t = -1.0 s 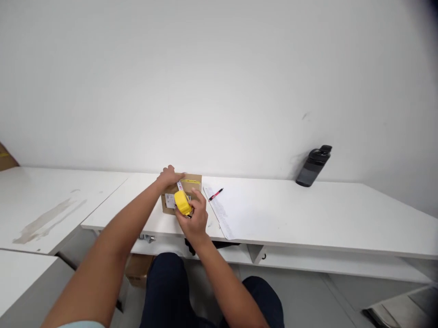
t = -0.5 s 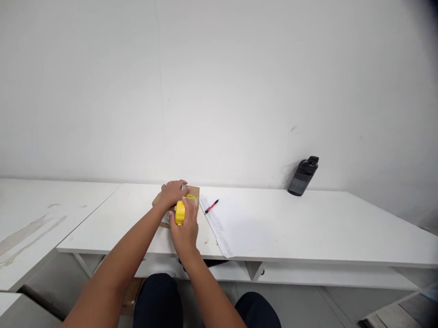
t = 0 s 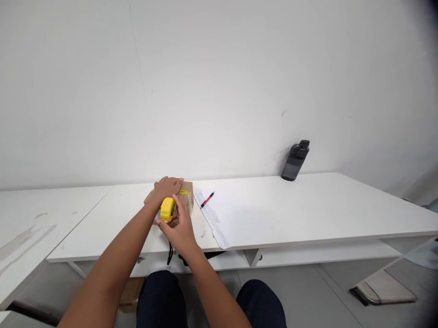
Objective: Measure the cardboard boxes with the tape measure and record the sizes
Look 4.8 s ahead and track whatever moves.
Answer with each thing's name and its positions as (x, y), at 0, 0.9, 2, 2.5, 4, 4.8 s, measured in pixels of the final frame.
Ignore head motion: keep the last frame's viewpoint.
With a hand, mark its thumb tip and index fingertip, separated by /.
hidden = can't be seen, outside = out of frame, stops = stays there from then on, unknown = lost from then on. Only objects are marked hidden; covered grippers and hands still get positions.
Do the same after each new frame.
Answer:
small cardboard box with yellow tape: (174, 200) (180, 205) (182, 207) (182, 205) (183, 203) (177, 207)
yellow tape measure: (168, 210) (160, 219) (159, 224) (158, 217) (162, 211) (183, 213)
right hand: (158, 222)/(172, 195) (149, 230)/(162, 204) (158, 235)/(155, 215) (151, 227)/(161, 206) (152, 219)/(166, 199) (179, 219)/(189, 203)

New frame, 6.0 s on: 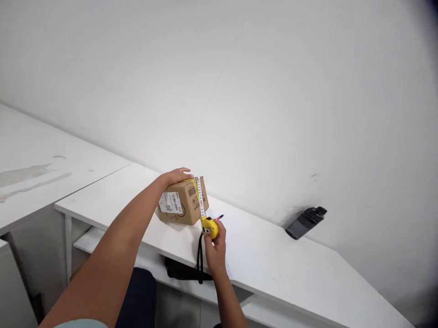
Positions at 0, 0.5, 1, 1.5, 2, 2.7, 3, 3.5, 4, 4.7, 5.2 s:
small cardboard box with yellow tape: (181, 200) (174, 209) (170, 208) (166, 208) (165, 208) (177, 215) (175, 217) (176, 218) (175, 219) (177, 215) (178, 215)
yellow tape measure: (210, 228) (224, 223) (222, 201) (215, 197) (208, 196) (217, 202) (217, 201) (218, 205) (215, 204) stops
red and black pen: (220, 217) (220, 217) (220, 217) (220, 217) (220, 217) (220, 217) (220, 217) hidden hidden hidden (232, 216)
left hand: (196, 177)/(191, 173) (174, 179)/(177, 181) unknown
right hand: (207, 234)/(213, 221) (229, 232)/(223, 212) (227, 209)/(217, 195) (221, 204)/(210, 189) (215, 204)/(205, 188) (225, 209)/(214, 194) (225, 209)/(215, 194) (226, 214)/(216, 200) (223, 214)/(214, 195) unknown

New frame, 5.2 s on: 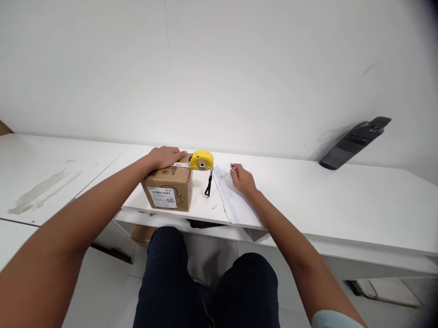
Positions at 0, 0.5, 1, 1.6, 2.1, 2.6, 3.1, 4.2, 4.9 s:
small cardboard box with yellow tape: (168, 183) (177, 170) (180, 169) (181, 170) (182, 171) (182, 171) (181, 171) (172, 171) (174, 172)
yellow tape measure: (202, 161) (208, 146) (211, 145) (211, 146) (211, 145) (212, 145) (211, 145) (183, 134) (196, 141)
red and black pen: (233, 168) (252, 188) (250, 188) (250, 188) (250, 187) (249, 188) (249, 187) (200, 173) (208, 167)
left hand: (187, 151)/(181, 158) (194, 141)/(186, 148) (194, 140)/(186, 147) (193, 141)/(186, 148) (191, 141)/(184, 149) (191, 141)/(184, 149) (191, 141)/(184, 149) (166, 137)/(161, 148) (179, 139)/(173, 151)
right hand: (232, 171)/(230, 171) (234, 182)/(233, 189) (231, 187)/(234, 198) (231, 188)/(235, 198) (232, 188)/(235, 198) (232, 188)/(236, 198) (232, 187)/(236, 198) (198, 165)/(196, 158) (212, 165)/(208, 153)

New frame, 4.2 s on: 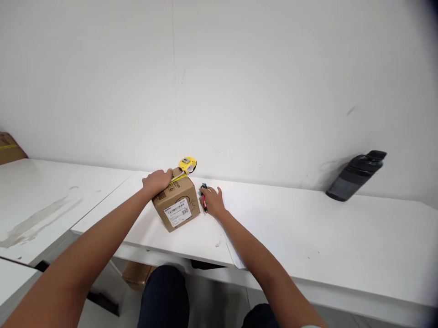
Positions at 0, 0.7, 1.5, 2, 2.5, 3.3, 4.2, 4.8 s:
small cardboard box with yellow tape: (176, 201) (180, 200) (178, 200) (175, 201) (187, 231) (196, 259) (233, 277) (241, 275)
yellow tape measure: (188, 165) (201, 172) (201, 174) (205, 175) (223, 193) (255, 218) (293, 224) (282, 227)
red and black pen: (204, 202) (212, 196) (221, 183) (226, 174) (243, 198) (287, 236) (326, 243) (305, 255)
white sheet of paper: (236, 239) (236, 231) (261, 245) (302, 267) stops
left hand: (171, 168)/(166, 178) (184, 170)/(177, 180) (184, 172)/(178, 181) (186, 172)/(181, 181) (207, 186)/(198, 196) (210, 192)/(197, 197) (226, 181)/(220, 189) (247, 203)/(246, 200)
right hand: (202, 195)/(200, 187) (216, 194)/(212, 182) unknown

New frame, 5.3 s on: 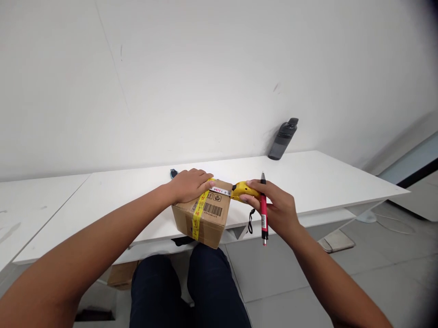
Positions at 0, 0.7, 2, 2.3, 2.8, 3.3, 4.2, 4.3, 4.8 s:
small cardboard box with yellow tape: (202, 212) (203, 210) (132, 209) stops
yellow tape measure: (244, 191) (244, 190) (224, 191) (199, 202) (169, 204) (173, 204) stops
red and black pen: (264, 209) (261, 208) (230, 208) (200, 210) (177, 203) (225, 187) stops
left hand: (215, 182)/(215, 179) (215, 180)/(216, 182) (138, 188)/(139, 168) (115, 165)/(102, 147) (169, 166)/(159, 167) (175, 168)/(170, 174) (178, 170)/(173, 175) stops
right hand: (244, 196)/(245, 185) (242, 195)/(246, 182) (224, 194)/(227, 189) (197, 199)/(199, 197) (174, 196)/(175, 195) (211, 187)/(211, 194) (209, 190)/(214, 197) stops

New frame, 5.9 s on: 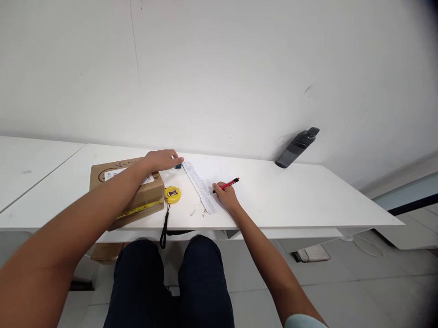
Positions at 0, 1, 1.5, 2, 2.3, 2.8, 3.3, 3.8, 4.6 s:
small cardboard box with yellow tape: (128, 192) (128, 192) (128, 192) (128, 192) (128, 192) (128, 192) (132, 193) (136, 193) (141, 194)
yellow tape measure: (172, 194) (172, 194) (172, 194) (171, 193) (171, 197) (172, 179) (162, 172) (165, 172) (175, 174)
red and black pen: (227, 185) (228, 185) (217, 183) (221, 183) (221, 183) (221, 183) (221, 183) (221, 183) hidden
left hand: (184, 159)/(177, 160) (185, 159)/(177, 161) (185, 157)/(180, 160) (181, 145)/(181, 152) (176, 137)/(182, 152) (131, 99)/(136, 118) unknown
right hand: (214, 184)/(217, 193) (216, 183)/(218, 192) (222, 185)/(222, 176) (165, 195)/(168, 185) (166, 201)/(175, 185) (180, 185)/(169, 169) (178, 180)/(155, 166) (185, 175)/(160, 168) (190, 175)/(169, 168)

